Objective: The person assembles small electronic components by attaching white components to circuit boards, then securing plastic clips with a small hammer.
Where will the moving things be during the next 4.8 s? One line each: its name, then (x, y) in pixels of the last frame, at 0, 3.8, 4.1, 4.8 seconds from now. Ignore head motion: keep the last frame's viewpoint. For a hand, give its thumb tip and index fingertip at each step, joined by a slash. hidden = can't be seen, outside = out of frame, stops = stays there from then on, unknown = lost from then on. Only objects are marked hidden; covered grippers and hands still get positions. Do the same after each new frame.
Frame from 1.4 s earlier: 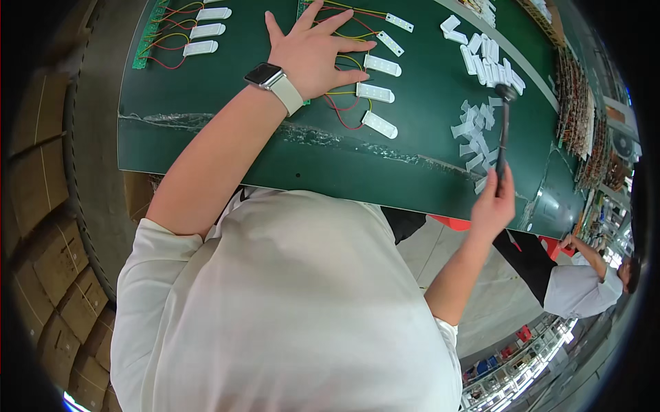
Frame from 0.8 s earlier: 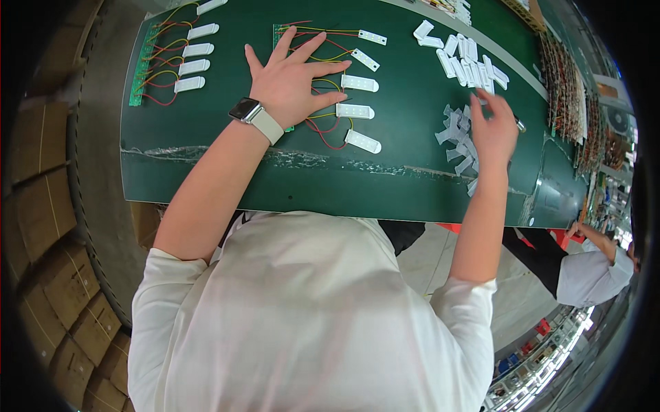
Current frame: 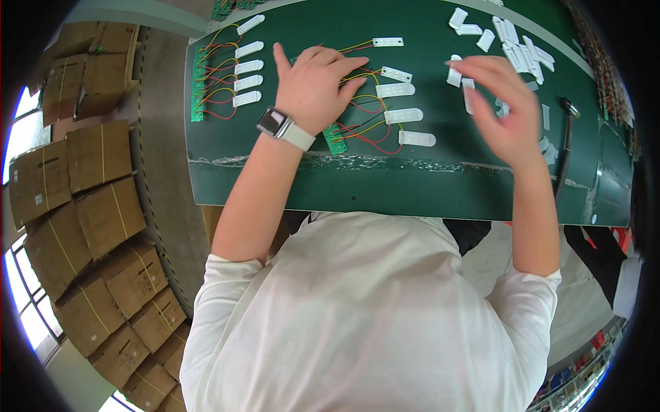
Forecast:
green circuit board strip with wired LED modules: (323, 111) (286, 103) (286, 103) (317, 107)

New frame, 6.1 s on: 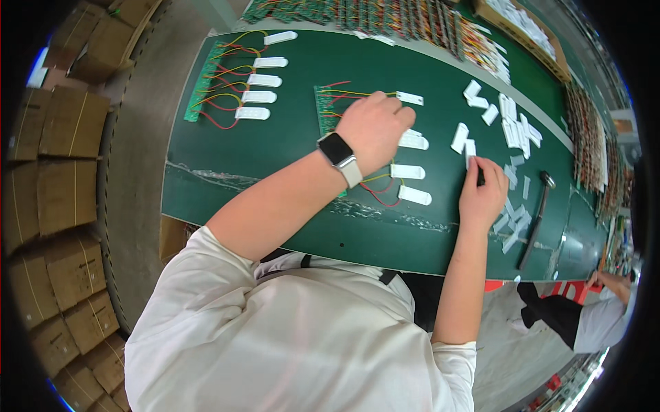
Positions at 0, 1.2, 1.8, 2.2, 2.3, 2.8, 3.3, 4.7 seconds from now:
green circuit board strip with wired LED modules: (329, 136) (329, 136) (329, 136) (329, 136) (329, 136) (315, 149) (317, 150) (322, 147)
left hand: (393, 131)/(400, 126) (400, 133)/(408, 122) (368, 108)/(369, 103) (359, 127)/(366, 111) (360, 125)/(369, 111) (356, 134)/(359, 123) (376, 129)/(371, 125) (366, 131)/(380, 133)
right hand: (473, 161)/(476, 160) (472, 206)/(475, 206) (434, 198)/(446, 201) (437, 192)/(447, 193) (439, 192)/(448, 192) (438, 166)/(472, 153) (455, 165)/(466, 156) (402, 161)/(404, 149)

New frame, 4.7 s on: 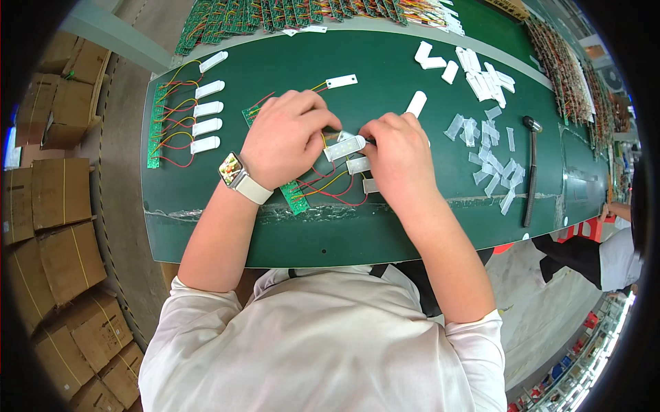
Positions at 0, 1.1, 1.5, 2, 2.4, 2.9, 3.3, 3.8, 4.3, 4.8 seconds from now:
green circuit board strip with wired LED modules: (274, 161) (274, 162) (272, 163) (276, 167) (280, 163) (277, 165) (278, 162) (277, 161) (281, 159) (288, 139)
white plastic housing: hidden hidden (410, 136) (369, 116) (367, 117) (362, 115) (360, 114) (361, 116) (361, 116) (367, 108)
left hand: (317, 130)/(332, 127) (329, 135)/(331, 123) (329, 122)/(323, 117) (333, 106)/(330, 105) (347, 110)/(339, 108) (343, 110)/(336, 102) (335, 109)/(337, 95) (331, 114)/(334, 112) (335, 109)/(331, 104) (342, 113)/(345, 97)
right hand: (367, 149)/(364, 136) (360, 143)/(369, 134) (410, 143)/(417, 125) (381, 125)/(371, 86) (376, 122)/(371, 91) (371, 122)/(371, 111) (364, 121)/(366, 114) (366, 123)/(365, 116) (369, 122)/(365, 117) (373, 115)/(371, 107)

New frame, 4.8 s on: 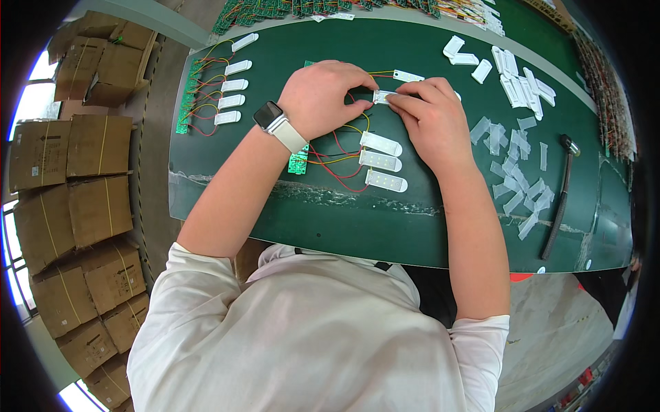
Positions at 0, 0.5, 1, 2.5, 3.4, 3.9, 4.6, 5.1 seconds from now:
green circuit board strip with wired LED modules: (303, 121) (310, 114) (310, 116) (321, 103) stops
translucent plastic clip cover: (480, 130) (480, 130) (480, 130) (480, 130) (480, 130) (477, 127) (423, 94) (396, 96)
left hand: (363, 101)/(368, 86) (366, 102)/(381, 82) (373, 105)/(382, 82) (379, 107)/(387, 76) (378, 107)/(386, 75) (384, 110)/(390, 78) (387, 109)/(392, 79) unknown
right hand: (396, 106)/(394, 99) (397, 107)/(393, 98) (398, 108)/(393, 97) (550, 208)/(415, 203) (500, 146)/(493, 128) (485, 141)/(486, 126) (431, 109)/(437, 93) (405, 111)/(409, 95)

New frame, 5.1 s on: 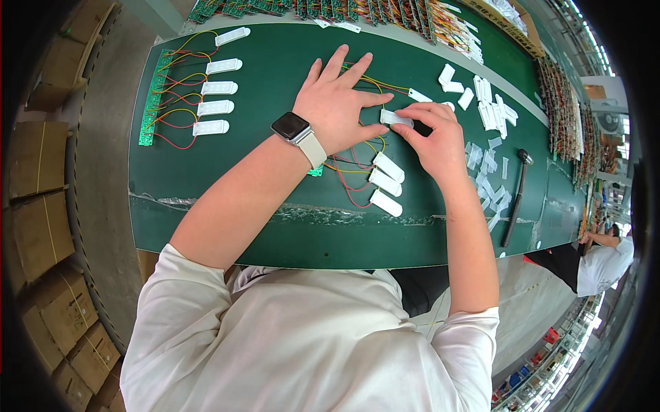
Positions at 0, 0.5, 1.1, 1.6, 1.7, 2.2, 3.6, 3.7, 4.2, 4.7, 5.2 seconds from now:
small hammer with black handle: (517, 196) (517, 196) (525, 197) (480, 192) (459, 183) (450, 175) (524, 214) (522, 213) (523, 225) stops
green circuit board strip with wired LED modules: (329, 118) (329, 118) (329, 118) (329, 118) (329, 118) (329, 118) (329, 118) (329, 118) (329, 118) (303, 139) (315, 140)
white plastic housing: (443, 107) (443, 107) (443, 107) (443, 107) (443, 107) (443, 107) (443, 107) (443, 107) (443, 107) (431, 112) (422, 115)
right hand: (396, 129)/(401, 115) (418, 132)/(424, 117) (521, 211)/(523, 219) (466, 225)/(462, 210) (453, 213)/(448, 199) (444, 208)/(441, 197) (511, 236)/(519, 234) (512, 233)/(520, 231) (453, 134)/(454, 114) (428, 117)/(434, 98) (417, 119)/(429, 89)

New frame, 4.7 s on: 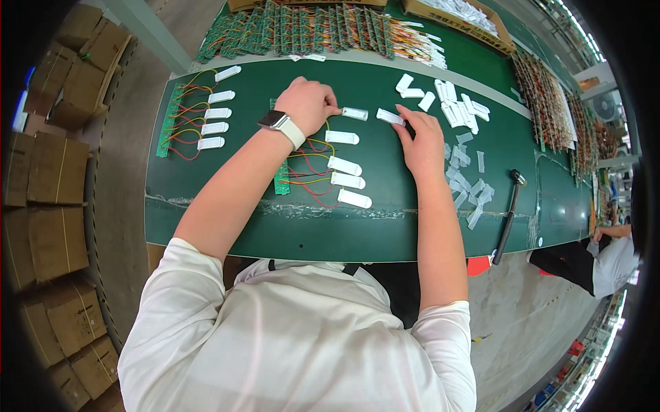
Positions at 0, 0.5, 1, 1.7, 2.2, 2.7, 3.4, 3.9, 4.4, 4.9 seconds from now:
green circuit board strip with wired LED modules: (279, 150) (289, 150) (293, 151) (291, 148) (288, 146) (293, 141) (293, 142) stops
white plastic housing: (391, 117) (381, 120) (377, 119) stops
left hand: (336, 111)/(328, 104) (357, 112)/(348, 109) (361, 120)/(349, 116) (362, 120)/(348, 117) (358, 117)/(351, 114) (363, 103)/(359, 100) (360, 115)/(365, 108) (358, 125)/(365, 111) (360, 126)/(364, 108) (361, 130)/(365, 105)
right hand: (396, 126)/(398, 106) (384, 128)/(390, 99) (382, 127)/(382, 119) stops

